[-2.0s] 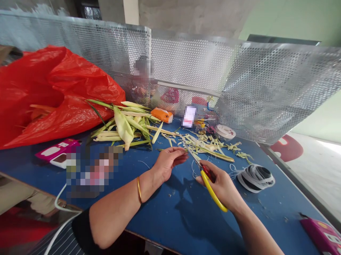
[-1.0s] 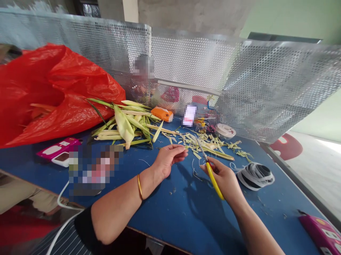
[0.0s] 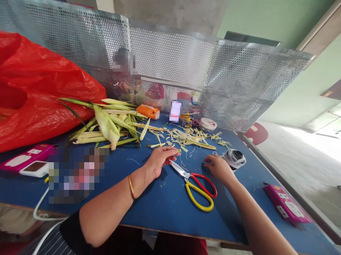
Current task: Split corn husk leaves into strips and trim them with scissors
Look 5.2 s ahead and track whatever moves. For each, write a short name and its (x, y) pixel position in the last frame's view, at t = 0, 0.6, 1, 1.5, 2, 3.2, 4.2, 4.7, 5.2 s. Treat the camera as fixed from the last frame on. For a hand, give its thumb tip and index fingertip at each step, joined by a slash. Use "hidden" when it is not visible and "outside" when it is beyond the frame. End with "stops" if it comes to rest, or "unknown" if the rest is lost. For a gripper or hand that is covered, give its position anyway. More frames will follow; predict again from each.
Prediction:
scissors with red and yellow handles: (195, 185) (195, 185) (195, 185) (195, 185) (191, 185) (216, 188) (210, 183) (225, 187) (225, 187)
black spool of white thread: (234, 159) (225, 158) (215, 148) (215, 152) stops
small bunch of corn husk strips: (177, 151) (182, 159) (186, 163) (184, 157) (176, 147) (174, 145) (180, 149) (179, 153) (180, 155)
piece of white thread: hidden (209, 163) (194, 165) (184, 170) (180, 161) (180, 158) (177, 163) (179, 164) (184, 168)
left hand: (179, 151)/(177, 151) (184, 158)/(182, 157) (186, 162)/(185, 162) (183, 156)/(181, 158) (174, 146)/(172, 147) (173, 144)/(170, 146) (176, 150)/(175, 150) (180, 154)/(180, 154) (178, 158)/(180, 155)
right hand: (207, 164)/(204, 163) (204, 169)/(201, 171) (183, 181)/(180, 187) (176, 192)/(174, 197) (205, 194)/(195, 173) (211, 177)/(204, 180) (212, 185)/(212, 178) (177, 152)/(178, 155) (180, 156)/(181, 157)

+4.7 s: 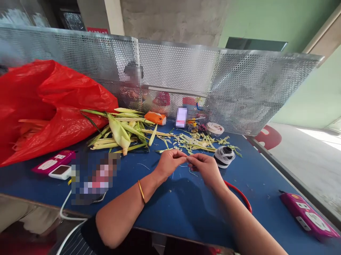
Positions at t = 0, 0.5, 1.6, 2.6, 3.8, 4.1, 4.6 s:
small bunch of corn husk strips: (187, 157) (188, 160) (187, 161) (209, 151) (184, 159) (184, 161) (187, 162)
left hand: (188, 158)/(188, 159) (187, 162)/(189, 160) (189, 154)/(187, 158) (161, 154)/(158, 151) (186, 156)/(187, 155) (186, 157)/(187, 156) (186, 148)/(190, 160)
right hand: (186, 156)/(186, 160) (188, 160)/(189, 161) (187, 162)/(188, 165) (211, 151)/(209, 153) (185, 165)/(187, 169) (184, 164)/(185, 169) (200, 155)/(200, 157)

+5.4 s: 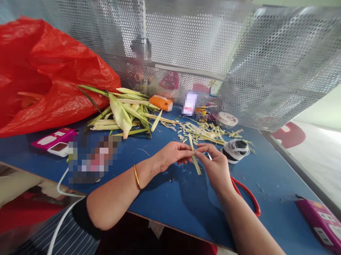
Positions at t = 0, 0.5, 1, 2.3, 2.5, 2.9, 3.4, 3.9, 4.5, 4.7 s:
left hand: (197, 153)/(195, 156) (194, 149)/(193, 153) (192, 153)/(193, 156) (202, 153)/(198, 151) (202, 152)/(197, 151) (202, 154)/(197, 150) (198, 149)/(194, 149) (198, 150)/(193, 150) stops
right hand: (196, 151)/(196, 153) (204, 148)/(199, 145) (196, 154)/(192, 156) (202, 149)/(201, 149) (203, 149)/(201, 149) (200, 149)/(201, 150) (199, 150)/(204, 147) (200, 151)/(196, 154) (201, 151)/(198, 153) (199, 153)/(197, 158)

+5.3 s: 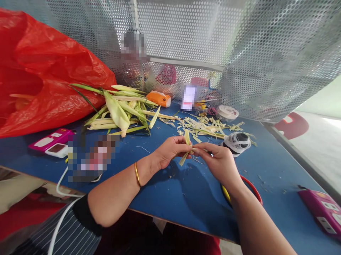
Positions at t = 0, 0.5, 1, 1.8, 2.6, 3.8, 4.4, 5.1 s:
small bunch of corn husk strips: (187, 149) (187, 152) (186, 151) (187, 148) (188, 149) (182, 142) (182, 141) (186, 147)
left hand: (195, 149)/(191, 146) (198, 149)/(195, 152) (197, 148)/(193, 149) (195, 152)/(192, 149) (197, 150)/(194, 152) (185, 139)/(186, 142) (185, 138)/(185, 141) (193, 144)/(192, 145)
right hand: (195, 149)/(191, 150) (202, 148)/(193, 153) (197, 148)/(192, 148) (198, 151)/(193, 154) (200, 149)/(195, 153) (206, 145)/(203, 147) (203, 146)/(201, 149) (199, 143)/(204, 148)

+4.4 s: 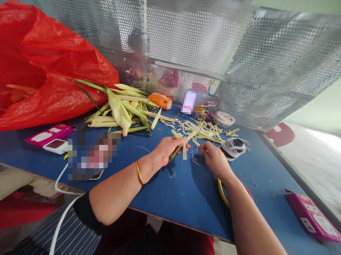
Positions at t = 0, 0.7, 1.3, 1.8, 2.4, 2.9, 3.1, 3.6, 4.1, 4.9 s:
small bunch of corn husk strips: (183, 143) (188, 148) (185, 143) (185, 143) (187, 149) (190, 157) (195, 153) (192, 143) (188, 142) (201, 159)
piece of white thread: (196, 155) (198, 157) (198, 158) (196, 155) (195, 158) (197, 165) (198, 171) (194, 157) stops
left hand: (187, 140)/(187, 143) (195, 146)/(194, 147) (190, 142)/(188, 143) (189, 141)/(189, 142) (191, 146)/(190, 147) (199, 159)/(197, 159) (195, 161)/(193, 164) (194, 147)/(194, 147) (189, 146)/(190, 147) (201, 164)/(200, 162)
right hand: (202, 149)/(200, 152) (201, 146)/(204, 150) (200, 149)/(200, 152) (205, 146)/(204, 149) (199, 148)/(197, 151) (197, 151)/(196, 156) (195, 153)/(197, 158) (194, 150)/(197, 157) (196, 152)/(194, 156) (199, 148)/(201, 153)

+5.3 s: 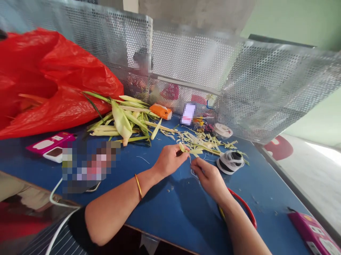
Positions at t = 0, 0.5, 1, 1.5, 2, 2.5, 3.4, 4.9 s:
small bunch of corn husk strips: (188, 149) (187, 154) (194, 170) (196, 160) (187, 156) (198, 171) (187, 157) (180, 180)
piece of white thread: (193, 169) (188, 169) (197, 166) (195, 172) (194, 171) (198, 166) (190, 168) (178, 170)
left hand: (189, 154)/(191, 154) (188, 159)/(190, 160) (194, 177)/(191, 175) (196, 165)/(195, 164) (187, 160)/(189, 161) (198, 178)/(199, 172) (187, 160)/(190, 163) (172, 169)/(172, 171)
right hand: (193, 165)/(193, 171) (191, 169)/(188, 177) (201, 161)/(200, 166) (194, 163)/(197, 169) (196, 165)/(193, 171) (198, 162)/(200, 167) (192, 165)/(191, 172) (185, 171)/(188, 177)

